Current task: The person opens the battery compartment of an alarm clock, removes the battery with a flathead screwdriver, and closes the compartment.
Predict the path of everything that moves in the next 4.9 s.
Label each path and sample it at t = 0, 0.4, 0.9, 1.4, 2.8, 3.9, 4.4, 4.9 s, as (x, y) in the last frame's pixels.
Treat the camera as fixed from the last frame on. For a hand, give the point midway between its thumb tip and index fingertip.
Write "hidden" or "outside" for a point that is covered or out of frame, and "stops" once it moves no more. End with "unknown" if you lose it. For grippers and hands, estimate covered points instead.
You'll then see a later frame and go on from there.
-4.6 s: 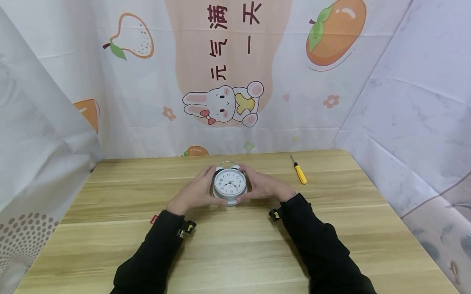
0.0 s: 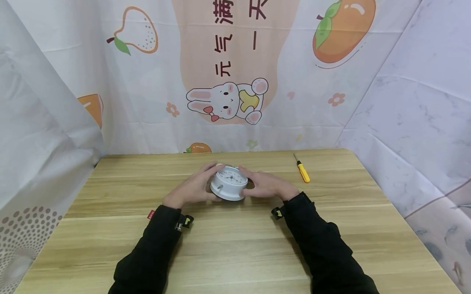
white twin-bell alarm clock: (229, 183) (229, 183) (228, 182) (230, 182) (232, 172) (231, 175) (232, 179) (233, 184)
left hand: (227, 184) (227, 185) (226, 185) (226, 185) (224, 169) (225, 179) (230, 185) (230, 189)
right hand: (243, 180) (242, 180) (242, 185) (241, 183) (244, 171) (244, 162) (244, 167) (240, 177)

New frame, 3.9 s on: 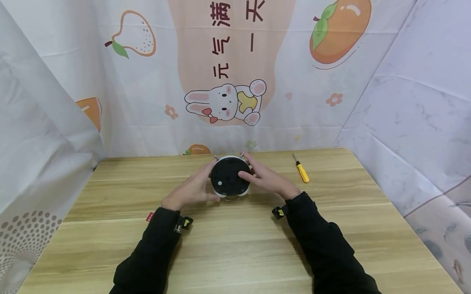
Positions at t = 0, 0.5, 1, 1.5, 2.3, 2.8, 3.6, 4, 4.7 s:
white twin-bell alarm clock: (230, 176) (232, 181) (232, 185) stops
left hand: (224, 180) (229, 186) (230, 190) (227, 190) (227, 189) (228, 188) (225, 188) (225, 189) (229, 184)
right hand: (243, 163) (243, 168) (240, 178) (240, 184) (244, 181) (244, 181) (243, 178) (243, 177) (237, 181)

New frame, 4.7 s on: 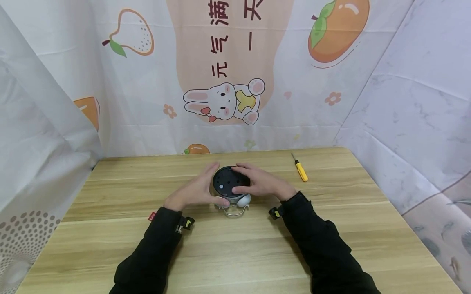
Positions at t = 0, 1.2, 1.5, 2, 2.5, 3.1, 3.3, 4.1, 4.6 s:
left hand: (228, 183) (231, 190) stops

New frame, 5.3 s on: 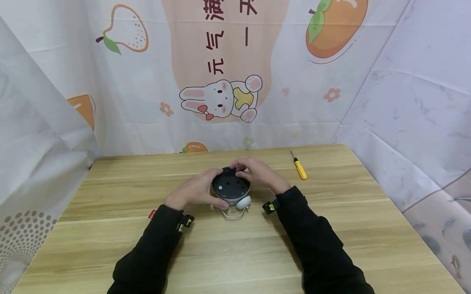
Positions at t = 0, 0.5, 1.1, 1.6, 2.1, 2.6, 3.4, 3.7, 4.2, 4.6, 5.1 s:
small black battery cover: (230, 171) (242, 163) (256, 166) (262, 167) stops
right hand: (237, 172) (250, 164) (264, 166) (270, 168) (270, 171) (270, 170) (296, 161) (298, 167) stops

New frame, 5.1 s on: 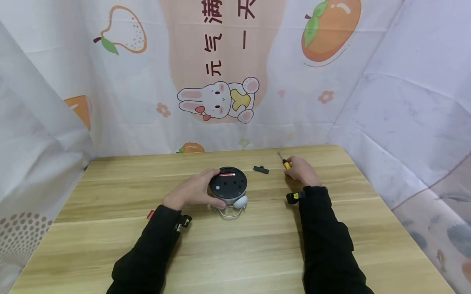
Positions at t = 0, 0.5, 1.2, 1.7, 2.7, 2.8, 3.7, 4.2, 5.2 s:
yellow-handled screwdriver: (287, 165) (284, 164) (280, 160) (261, 162) (250, 165) (251, 164) (252, 167) (251, 165) (248, 166)
right hand: (291, 166) (289, 167) (283, 163) (266, 163) (253, 166) (253, 166) (254, 168) (254, 166) (251, 164)

